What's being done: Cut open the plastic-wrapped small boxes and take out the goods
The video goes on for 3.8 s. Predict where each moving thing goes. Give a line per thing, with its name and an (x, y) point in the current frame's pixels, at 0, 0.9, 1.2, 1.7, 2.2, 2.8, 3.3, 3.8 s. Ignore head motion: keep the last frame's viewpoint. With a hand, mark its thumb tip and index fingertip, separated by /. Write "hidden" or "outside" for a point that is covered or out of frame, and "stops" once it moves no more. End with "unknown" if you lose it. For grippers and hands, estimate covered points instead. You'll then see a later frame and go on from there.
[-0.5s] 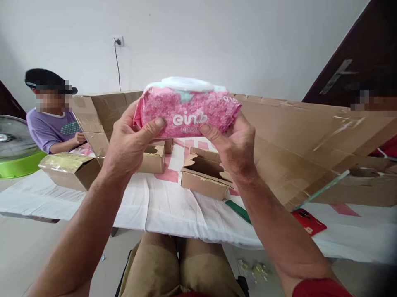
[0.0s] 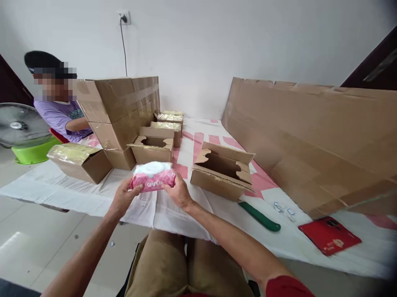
pink wet wipes pack: (153, 177) (154, 168) (154, 168) hidden hidden hidden hidden hidden
opened small cardboard box: (222, 172) (222, 172) (224, 174) (143, 178) (144, 175) (154, 159) stops
tape-sealed small cardboard box: (81, 163) (81, 163) (81, 163) (81, 163) (81, 163) (81, 163) (81, 163) (113, 187)
right hand: (161, 183)/(166, 166) (232, 218)/(231, 208) (237, 190)/(246, 177) (162, 192)/(170, 173) (163, 196)/(171, 175) (170, 175)/(175, 160) (129, 190)/(132, 175) (149, 222)/(155, 195)

